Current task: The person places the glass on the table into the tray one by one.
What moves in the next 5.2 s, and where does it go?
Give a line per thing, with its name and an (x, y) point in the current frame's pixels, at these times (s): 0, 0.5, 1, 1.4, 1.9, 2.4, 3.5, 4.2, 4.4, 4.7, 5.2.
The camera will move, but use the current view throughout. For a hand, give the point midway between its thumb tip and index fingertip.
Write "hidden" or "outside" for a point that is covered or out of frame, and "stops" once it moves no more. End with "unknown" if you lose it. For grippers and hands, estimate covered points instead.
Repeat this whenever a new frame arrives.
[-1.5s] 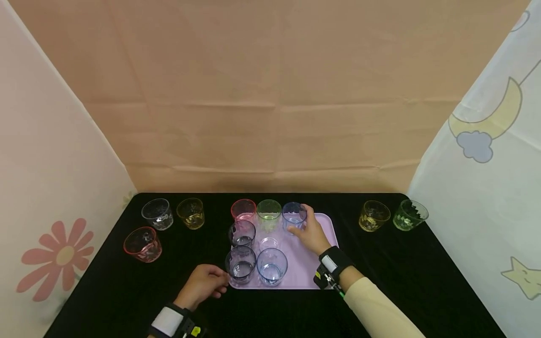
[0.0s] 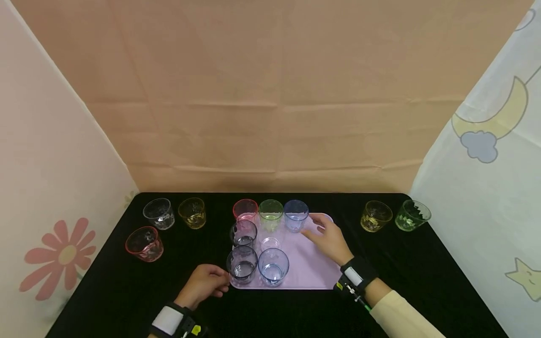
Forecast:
pink glass: (145, 244) (145, 244) (145, 244) (145, 244) (145, 244) (145, 244) (145, 243) (145, 245) (147, 246) (153, 246) (179, 256)
left hand: (231, 284) (231, 284) (231, 283) (232, 284) (222, 276) (139, 243) (140, 243) (148, 245) (151, 246) (159, 246) (188, 257)
right hand: (313, 224) (334, 251) (353, 283) (355, 289) stops

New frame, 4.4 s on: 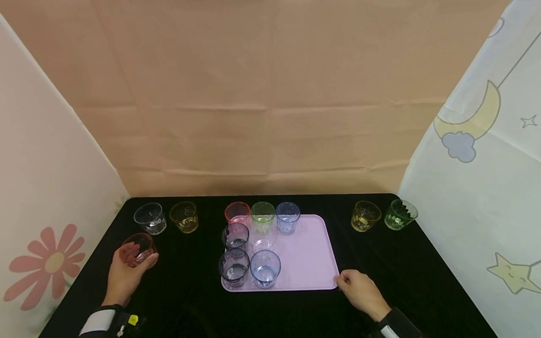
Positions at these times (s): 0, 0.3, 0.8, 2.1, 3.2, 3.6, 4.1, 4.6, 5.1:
pink glass: (139, 251) (145, 251) (171, 259) (256, 302) (284, 304) (282, 307) (289, 309) (295, 304) (304, 292)
left hand: (142, 251) (151, 250) (179, 261) (263, 304) (282, 296) (281, 299) (232, 325) (216, 285) (223, 288)
right hand: (346, 288) (346, 288) (346, 288) (335, 278) (297, 292) (290, 299) (294, 302) (302, 297) (310, 284)

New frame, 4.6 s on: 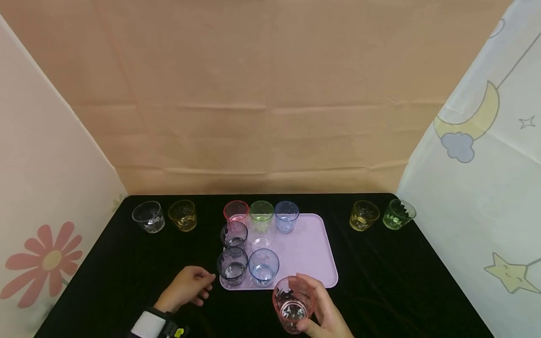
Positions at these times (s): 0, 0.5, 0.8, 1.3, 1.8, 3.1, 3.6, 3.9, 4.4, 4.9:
pink glass: (293, 303) (302, 291) (312, 264) (301, 249) (294, 243) (290, 240) stops
right hand: (300, 296) (308, 283) (318, 261) (307, 250) (300, 244) (296, 241) (295, 240) (295, 240) (303, 238) (330, 263)

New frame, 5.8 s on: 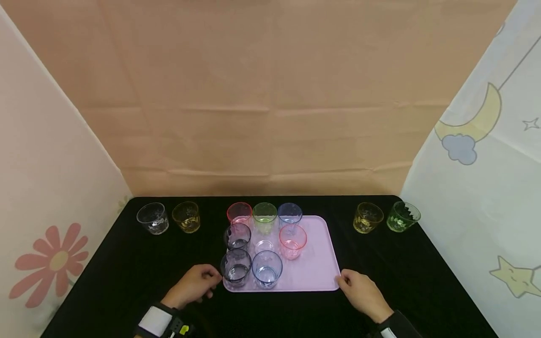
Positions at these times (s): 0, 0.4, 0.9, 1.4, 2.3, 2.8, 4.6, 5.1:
yellow glass: (187, 217) (187, 217) (187, 217) (187, 217) (186, 220) (185, 233) hidden hidden
left hand: (221, 283) (195, 242) (185, 227) (185, 215) (187, 220) (186, 232) unknown
right hand: (346, 288) (346, 288) (346, 288) (345, 288) (345, 288) (345, 288) (339, 278) (326, 281)

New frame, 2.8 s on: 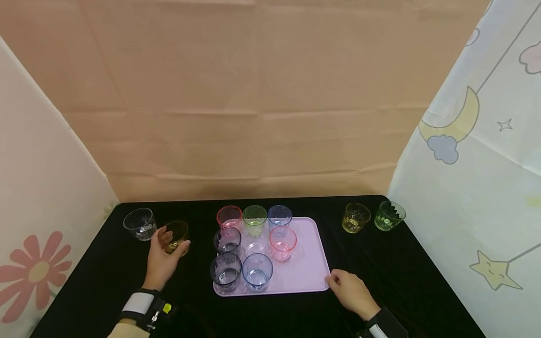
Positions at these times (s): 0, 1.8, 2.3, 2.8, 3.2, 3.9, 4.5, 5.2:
yellow glass: (174, 238) hidden hidden (285, 318) (287, 321) (295, 315) (304, 297) (302, 271)
right hand: (335, 287) (329, 278) (316, 281) (305, 293) (291, 312) (298, 306) (306, 292) (305, 270)

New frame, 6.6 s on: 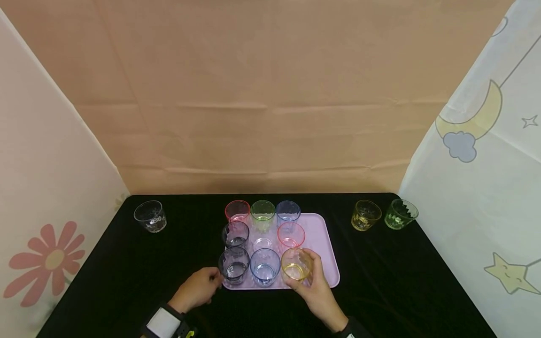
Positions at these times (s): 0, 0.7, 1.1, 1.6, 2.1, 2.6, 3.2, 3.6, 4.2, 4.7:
clear glass: (150, 216) (150, 216) (150, 216) (150, 216) (150, 216) (150, 216) (150, 216) (150, 216) (152, 221) (159, 225)
left hand: (223, 287) (223, 287) (223, 286) (223, 287) (209, 275) (129, 229) (144, 218) (144, 213) (149, 217) (156, 219)
right hand: (299, 267) (311, 267) (342, 276) (344, 285) stops

